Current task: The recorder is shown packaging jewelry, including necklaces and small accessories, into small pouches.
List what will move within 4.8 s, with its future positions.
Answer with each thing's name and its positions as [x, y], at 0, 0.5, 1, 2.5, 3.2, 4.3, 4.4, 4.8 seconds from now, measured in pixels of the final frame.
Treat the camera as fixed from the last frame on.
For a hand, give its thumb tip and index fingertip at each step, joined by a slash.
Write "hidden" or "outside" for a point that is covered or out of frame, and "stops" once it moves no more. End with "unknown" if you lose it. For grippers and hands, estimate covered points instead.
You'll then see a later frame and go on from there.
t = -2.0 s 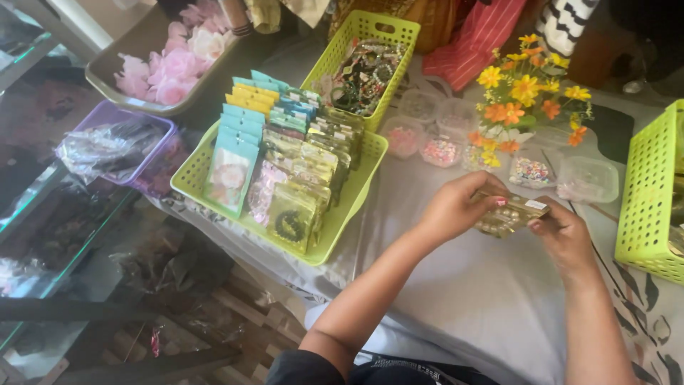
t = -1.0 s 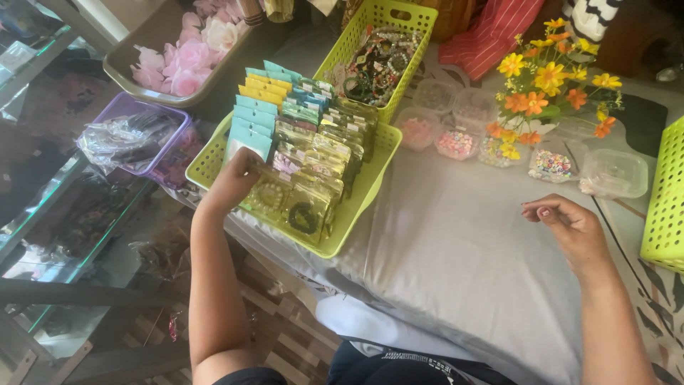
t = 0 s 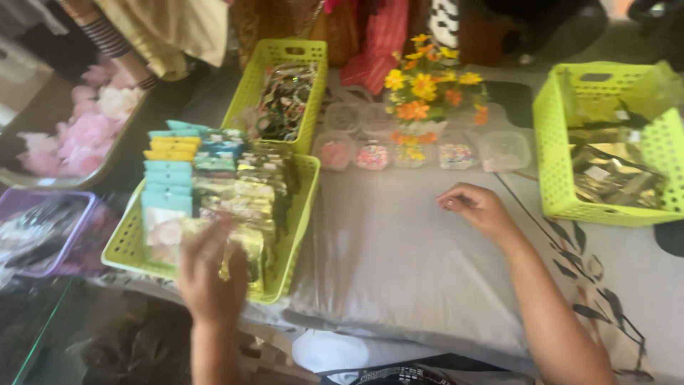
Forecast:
left hand: [233, 232]/[222, 213] [461, 200]/[464, 191] [459, 202]/[461, 195] [458, 198]/[460, 191] [458, 201]/[458, 193] stops
right hand: [447, 204]/[441, 202] [501, 161]/[498, 154] [602, 183]/[626, 146] [624, 147]/[643, 142] [584, 153]/[626, 138] [631, 97]/[648, 107] [627, 106]/[644, 108] [611, 121]/[623, 115]

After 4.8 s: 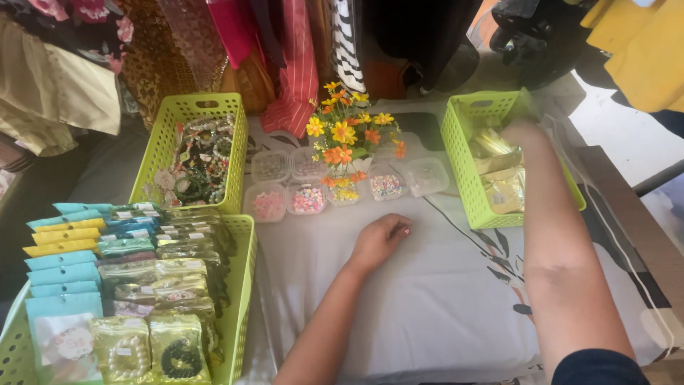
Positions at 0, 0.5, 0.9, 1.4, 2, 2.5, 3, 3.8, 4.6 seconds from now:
gold zip pouch with white label: hidden [500, 102] [506, 96] [404, 219] [384, 241] [385, 247] [383, 242] [386, 245] [385, 238]
left hand: [407, 231]/[406, 224] [407, 230]/[407, 222] [407, 228]/[406, 221] [399, 222]/[403, 207] [364, 209]/[399, 209] [362, 199]/[406, 223] [363, 201]/[395, 222] [377, 200]/[400, 210] [382, 202]/[388, 209]
right hand: [499, 133]/[506, 128] [508, 114]/[522, 96] [524, 91]/[538, 91] [425, 185]/[427, 185] [397, 223]/[392, 210] [396, 218]/[399, 217] [394, 222]/[393, 216] [404, 223]/[403, 221] [404, 216]/[400, 213]

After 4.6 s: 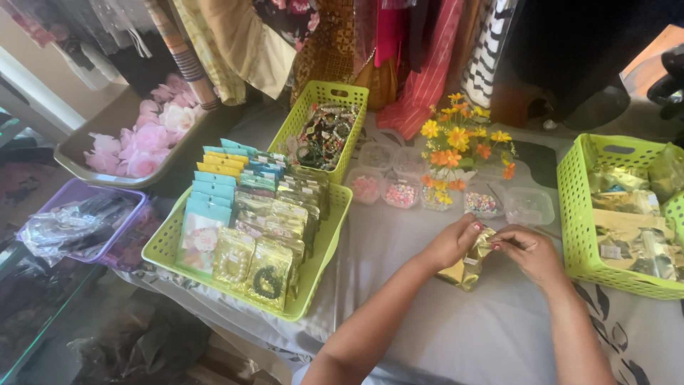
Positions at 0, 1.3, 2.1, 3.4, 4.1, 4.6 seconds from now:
multicolored bead bracelet: hidden hidden [402, 131] [482, 235] hidden hidden
left hand: [477, 221]/[481, 232] [325, 149]/[320, 150] [396, 110]/[392, 112] [477, 230]/[490, 222] [470, 227]/[470, 219] [471, 236]/[462, 227]

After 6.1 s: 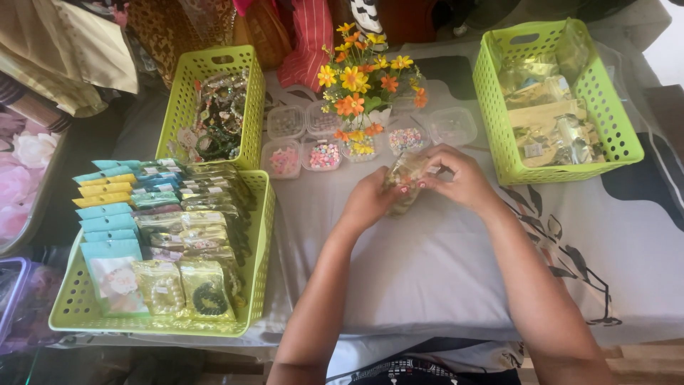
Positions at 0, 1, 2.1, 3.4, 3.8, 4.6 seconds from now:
gold zip pouch with white label: [406, 182] [408, 200] [411, 197] [397, 204] [403, 198] [153, 274]
left hand: [405, 189]/[393, 181] [402, 179]/[411, 181] [407, 187]/[413, 183] [400, 177]/[398, 174] [399, 175]/[396, 171] [124, 270]/[119, 255]
right hand: [422, 183]/[424, 173] [419, 187]/[421, 180] [420, 181]/[423, 179] [410, 181]/[409, 165] [426, 170]/[423, 152] [447, 149]/[435, 155]

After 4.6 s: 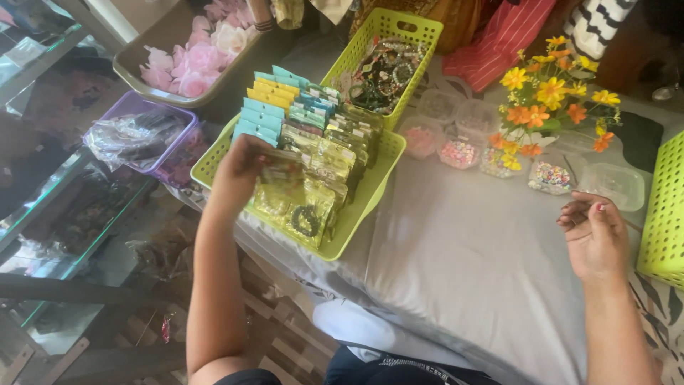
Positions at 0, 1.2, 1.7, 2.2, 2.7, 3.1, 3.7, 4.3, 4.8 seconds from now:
gold zip pouch with white label: [280, 176] [266, 191] stops
plain gold zip pouch: hidden hidden hidden hidden hidden outside [668, 203] [530, 224] [501, 243]
left hand: [262, 162]/[267, 148] [502, 220]/[515, 197] [535, 224]/[538, 216] [534, 227]/[539, 218] [533, 228]/[536, 220] [534, 228]/[538, 221] [542, 220]/[547, 219] [526, 203]/[565, 221] [509, 187]/[545, 234]
right hand: [601, 204]/[581, 204] [586, 212]/[576, 209] [608, 215]/[602, 205] outside outside outside outside [530, 222]/[550, 169] [512, 240]/[522, 195]

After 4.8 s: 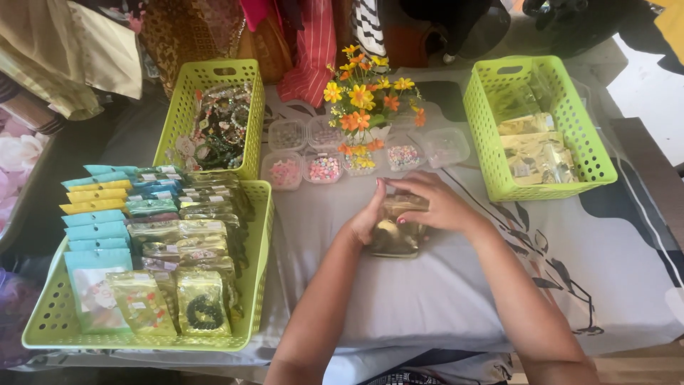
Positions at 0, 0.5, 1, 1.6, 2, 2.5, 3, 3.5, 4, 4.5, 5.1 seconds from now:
plain gold zip pouch: [395, 227] [397, 222] [399, 226] [405, 229] [407, 224] [413, 225] [415, 229] [413, 229] [408, 227] stops
white and pink bead bracelet: hidden hidden hidden hidden hidden hidden hidden [256, 92] [397, 169] [405, 190] [403, 184]
left hand: [378, 179]/[422, 201] [377, 179]/[415, 189] [388, 183]/[410, 187] [388, 183]/[410, 166] [334, 168]/[354, 166] [230, 91]/[220, 83] [229, 114]/[221, 117] [243, 78]/[237, 69] [404, 157]/[401, 151] [404, 183]/[404, 177] [403, 168]/[404, 164]
right hand: [402, 221]/[390, 182] [413, 205]/[413, 201] [414, 209]/[412, 205] [419, 202]/[417, 200] [422, 202]/[419, 196] [429, 204]/[426, 198] [428, 206]/[424, 200] [424, 209]/[423, 203] stops

